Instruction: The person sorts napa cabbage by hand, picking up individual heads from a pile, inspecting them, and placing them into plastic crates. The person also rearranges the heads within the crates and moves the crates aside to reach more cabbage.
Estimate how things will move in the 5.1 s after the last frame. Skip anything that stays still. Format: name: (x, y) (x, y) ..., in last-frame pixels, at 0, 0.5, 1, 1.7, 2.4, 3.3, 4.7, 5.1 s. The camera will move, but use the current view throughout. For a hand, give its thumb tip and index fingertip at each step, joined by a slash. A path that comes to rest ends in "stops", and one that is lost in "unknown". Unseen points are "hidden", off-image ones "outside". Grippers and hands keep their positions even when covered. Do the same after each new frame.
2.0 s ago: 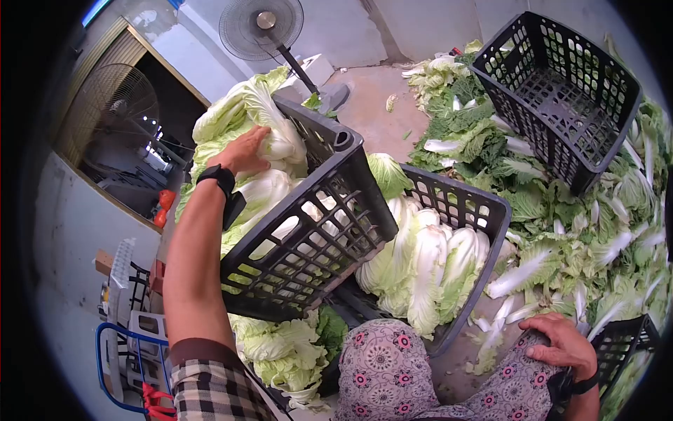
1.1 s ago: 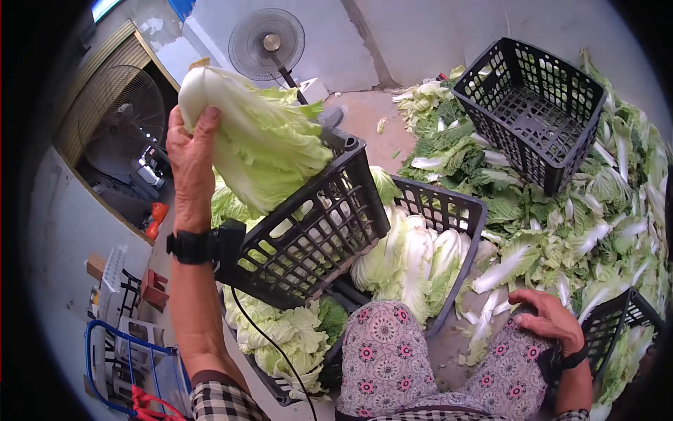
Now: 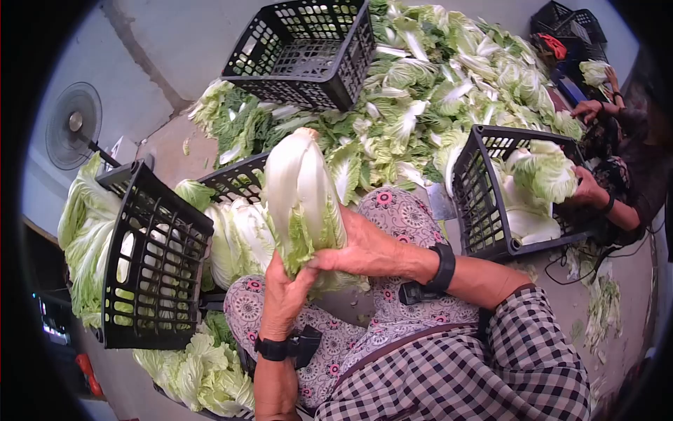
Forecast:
napa cabbage head: (305, 205) (464, 155) (527, 160) (513, 200) (513, 200) hidden hidden hidden
napa cabbage head: hidden hidden hidden hidden (93, 251) (93, 251) (78, 236) (63, 213)
left hand: (315, 264)/(298, 237) (320, 272)/(314, 247) (328, 275)/(325, 253) (331, 280)/(330, 257) (196, 279)/(188, 251) (90, 245)/(82, 236) (67, 229)/(63, 229) unknown
right hand: (309, 254)/(297, 207) (464, 135)/(459, 121) (529, 143)/(526, 141) (515, 134)/(514, 128) (354, 215)/(347, 202) (346, 194)/(343, 187) (353, 193)/(344, 182) (360, 186)/(351, 161)

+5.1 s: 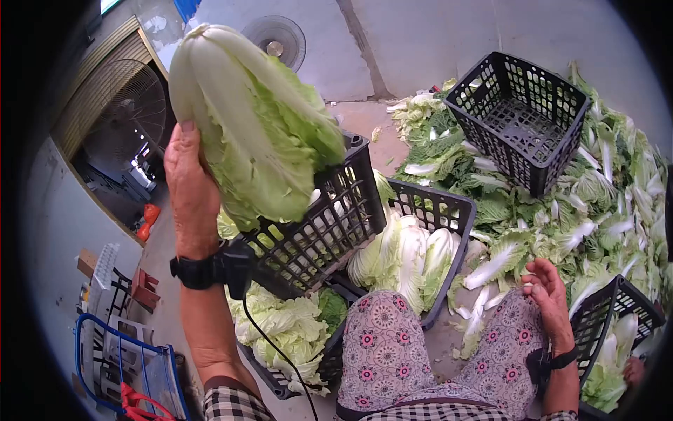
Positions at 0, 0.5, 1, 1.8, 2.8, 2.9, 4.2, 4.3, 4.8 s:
napa cabbage head: (252, 124) (521, 283) (506, 268) (649, 314) (615, 332) (615, 332) hidden hidden hidden
napa cabbage head: (257, 193) (257, 193) (257, 193) (257, 193) (257, 193) (257, 193) (268, 189) (269, 190) (261, 166)
left hand: (188, 123)/(207, 105) (508, 319)/(502, 256) (494, 340)/(485, 279) (467, 332)/(472, 310) (450, 325)/(463, 306) (445, 321)/(457, 301) (272, 193)/(274, 164) (271, 199)/(277, 171) (262, 163)/(252, 145)
right hand: (533, 287)/(536, 261) (505, 321)/(511, 273) (529, 319)/(537, 275) unknown

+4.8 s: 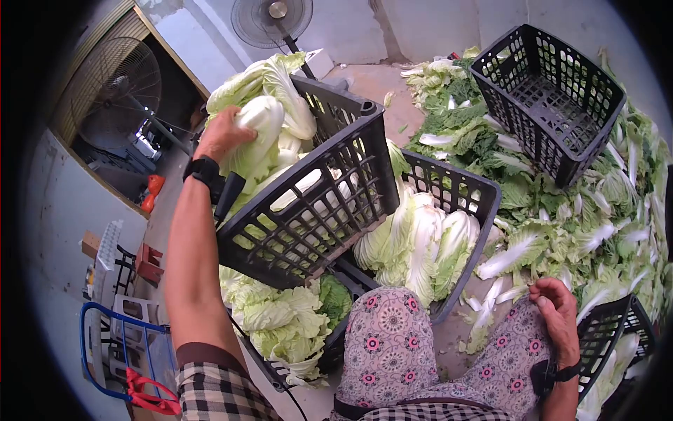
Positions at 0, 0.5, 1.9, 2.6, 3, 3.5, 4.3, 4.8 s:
napa cabbage head: (252, 139) (224, 67) (512, 309) (538, 322) (536, 328) (516, 324) (633, 330) (638, 351)
left hand: (254, 135)/(243, 113) (243, 52)/(206, 9) (489, 357)/(496, 301) (495, 372)/(501, 320) (495, 379)/(501, 340) (496, 377)/(501, 328) (497, 367)/(504, 327) (493, 362)/(502, 333)
right hand: (539, 300)/(540, 284) (550, 311)/(556, 281) (569, 371)/(585, 269) (536, 381)/(541, 320) (537, 390)/(545, 319) (507, 379)/(560, 291) (629, 356)/(646, 323) unknown

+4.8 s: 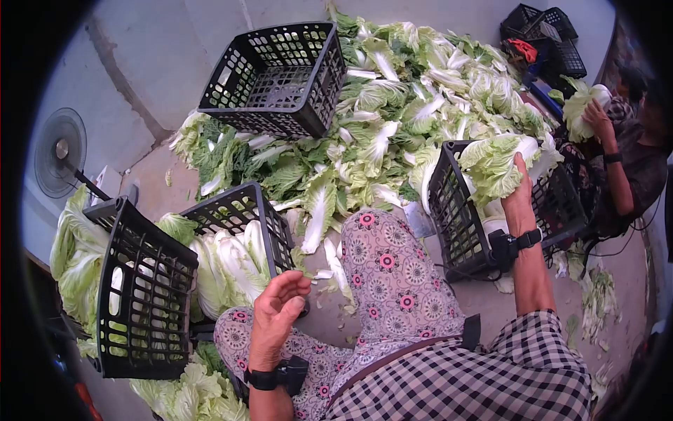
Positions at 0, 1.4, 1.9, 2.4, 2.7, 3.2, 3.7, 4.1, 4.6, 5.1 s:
napa cabbage head: (496, 163) (498, 213) (498, 213) (498, 213) hidden hidden hidden hidden hidden hidden
napa cabbage head: hidden hidden hidden hidden hidden (103, 314) (103, 314) (103, 314) (106, 295) (100, 282)
left hand: (304, 299)/(300, 274) (303, 303)/(301, 280) (298, 303)/(295, 282) (232, 304)/(226, 278) (94, 327)/(88, 311) (76, 330)/(72, 323) (73, 264)/(69, 254) (86, 264)/(82, 248) (120, 283)/(125, 262) (104, 269)/(100, 251)
right hand: (518, 153)/(509, 150) (425, 164)/(416, 151) (350, 244)/(339, 225) (357, 257)/(342, 235) (350, 260)/(340, 237) (352, 260)/(340, 237) (341, 254)/(333, 233) (332, 247)/(325, 230) (324, 242)/(321, 229) (334, 241)/(327, 227)

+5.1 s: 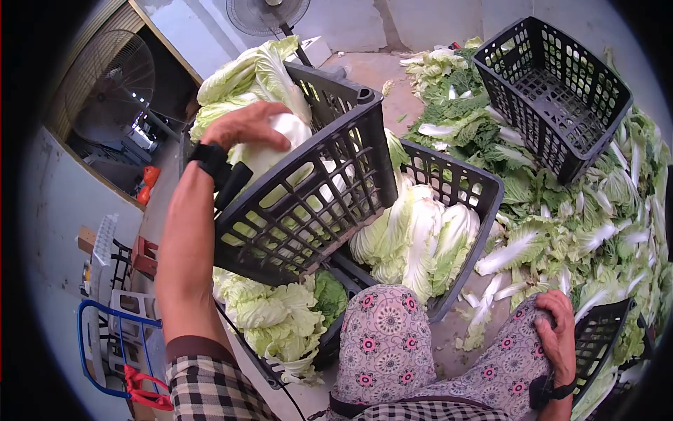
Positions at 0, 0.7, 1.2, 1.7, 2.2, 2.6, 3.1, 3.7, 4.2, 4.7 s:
napa cabbage head: (268, 153) (617, 243) (524, 364) (524, 359) (514, 316) (516, 322) (514, 322) (512, 318) (518, 317) (625, 311)
right hand: (538, 324)/(542, 307) (559, 339)/(586, 293) (491, 404)/(569, 329) (505, 380)/(555, 315) (507, 362)/(547, 287) (511, 357)/(540, 293) (509, 358)/(538, 295) (508, 356)/(546, 288) (501, 359)/(523, 305) (596, 339)/(615, 304)

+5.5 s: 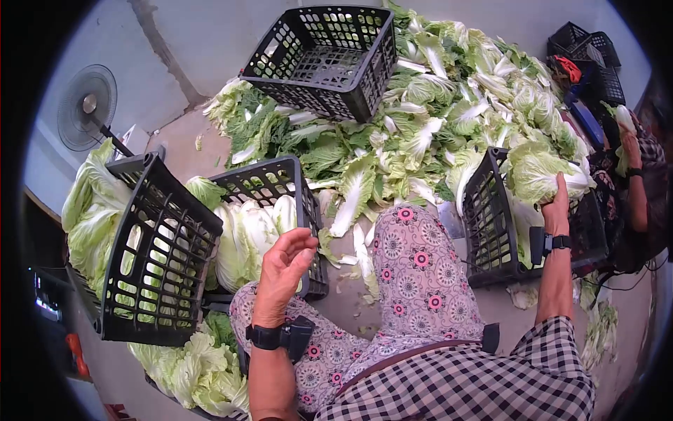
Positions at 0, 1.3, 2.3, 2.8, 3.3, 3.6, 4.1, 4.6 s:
black plastic crate of cabbages: (149, 250) (149, 250) (156, 220) (159, 193) (196, 215) (179, 221) (187, 221) (194, 214)
left hand: (313, 251)/(309, 232) (121, 290)/(102, 276) (127, 231)/(114, 232) (133, 160)/(121, 161) (284, 168)/(269, 151) (233, 209)/(200, 155) (128, 261)/(115, 264) (150, 280)/(132, 286)
right hand: (560, 170)/(551, 168) (482, 141)/(475, 133) (433, 164)/(425, 162) (432, 170)/(424, 168) (426, 162)/(415, 153) (390, 195)/(368, 140) (271, 248)/(269, 153) (307, 224)/(312, 133)

